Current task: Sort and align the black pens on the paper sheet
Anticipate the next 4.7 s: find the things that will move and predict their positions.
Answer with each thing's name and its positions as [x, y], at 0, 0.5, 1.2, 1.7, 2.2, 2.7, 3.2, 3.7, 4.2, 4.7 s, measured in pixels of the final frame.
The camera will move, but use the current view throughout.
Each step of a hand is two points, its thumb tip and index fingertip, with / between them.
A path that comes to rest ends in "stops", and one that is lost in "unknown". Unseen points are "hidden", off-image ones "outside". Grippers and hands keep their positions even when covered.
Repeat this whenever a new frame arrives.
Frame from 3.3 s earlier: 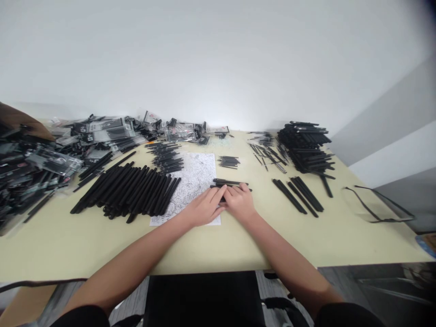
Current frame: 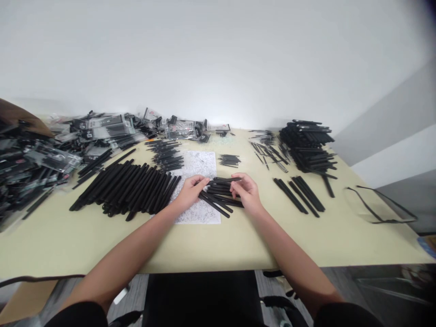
right hand: [232, 182]/[232, 177] [239, 174]/[241, 187] [235, 179]/[239, 176] [237, 176]/[238, 176] [237, 182]/[239, 173] [238, 178]/[237, 177] [237, 178]/[239, 172] [236, 180]/[238, 175] [239, 181]/[234, 183] [229, 186]/[228, 175]

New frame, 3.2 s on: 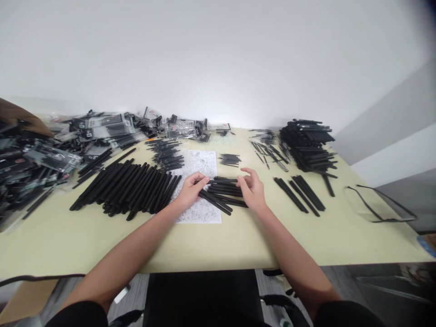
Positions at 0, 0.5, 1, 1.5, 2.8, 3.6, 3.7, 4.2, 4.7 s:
black pen: [225, 179] [225, 178] [225, 179] [224, 179] [244, 177] [249, 173] [243, 170] [201, 146] [192, 150]
right hand: [238, 178]/[240, 171] [237, 180]/[239, 174] [239, 180]/[234, 183] [229, 185]/[228, 174] [250, 177]/[249, 178] [251, 174]/[251, 174] [246, 171]/[246, 171] [206, 145]/[203, 146] [195, 151]/[194, 150]

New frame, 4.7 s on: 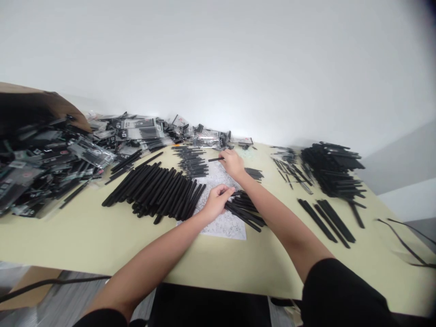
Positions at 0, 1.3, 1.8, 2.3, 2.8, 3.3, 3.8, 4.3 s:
black pen: [217, 159] [215, 160] [226, 160] [273, 174] [272, 183] [271, 182] [273, 183] [269, 186]
left hand: [237, 187]/[229, 196] [237, 186]/[229, 195] [236, 187]/[229, 195] [236, 185]/[228, 194] [237, 185]/[226, 194] [238, 185]/[225, 194] [234, 181]/[222, 190] [234, 181]/[222, 190]
right hand: [220, 160]/[219, 159] [218, 161]/[217, 159] [229, 160]/[227, 160] [273, 177]/[270, 175] [271, 185]/[269, 181] [272, 185]/[270, 183] [274, 185]/[270, 183] [273, 186]/[267, 185]

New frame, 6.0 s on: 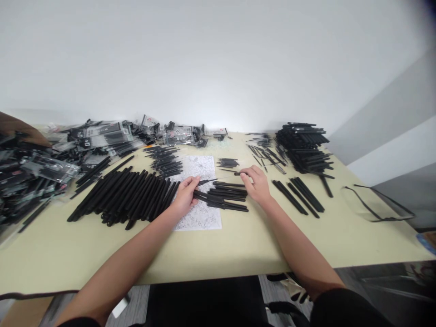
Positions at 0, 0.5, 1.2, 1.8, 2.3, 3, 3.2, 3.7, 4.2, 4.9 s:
black pen: [240, 174] [237, 177] [222, 181] [223, 183] [222, 184] [219, 180] [219, 180] [220, 183] stops
right hand: [242, 174]/[239, 175] [240, 178]/[235, 175] [231, 183]/[229, 176] [228, 184]/[227, 182] [229, 183]/[228, 176] [233, 180]/[233, 177] [234, 179]/[234, 182] [233, 180]/[234, 185] [232, 180]/[234, 190] [230, 186]/[231, 189]

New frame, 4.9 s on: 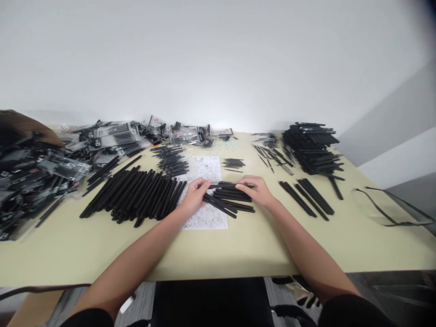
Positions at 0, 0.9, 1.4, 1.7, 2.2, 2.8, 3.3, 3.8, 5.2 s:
black pen: [227, 185] [184, 173] [125, 185] [121, 187] [118, 188] hidden hidden hidden hidden
left hand: [213, 180]/[204, 190] [212, 180]/[209, 182] [211, 182]/[209, 181] [210, 180]/[209, 181] [210, 181]/[209, 182] [205, 175]/[205, 181] [203, 175]/[204, 182] [205, 177]/[205, 186] [217, 189]/[214, 192]
right hand: [236, 186]/[237, 189] [194, 153]/[202, 160] [131, 166]/[138, 172] [129, 170]/[135, 174] [125, 175]/[135, 172] [240, 178]/[242, 180] [243, 179]/[240, 182] [236, 183]/[237, 192] [238, 184]/[239, 180]

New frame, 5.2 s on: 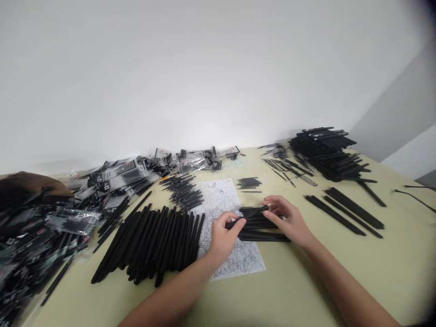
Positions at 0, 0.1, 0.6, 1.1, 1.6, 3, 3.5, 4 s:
black pen: [252, 212] [252, 211] [252, 211] [254, 211] [255, 213] [303, 213] [267, 209] [299, 186]
right hand: [265, 210]/[264, 204] [265, 207]/[264, 208] [264, 211]/[263, 202] [266, 209]/[265, 197] [266, 208]/[264, 204] [292, 197]/[297, 195] [267, 209]/[267, 212] [291, 182]/[297, 187]

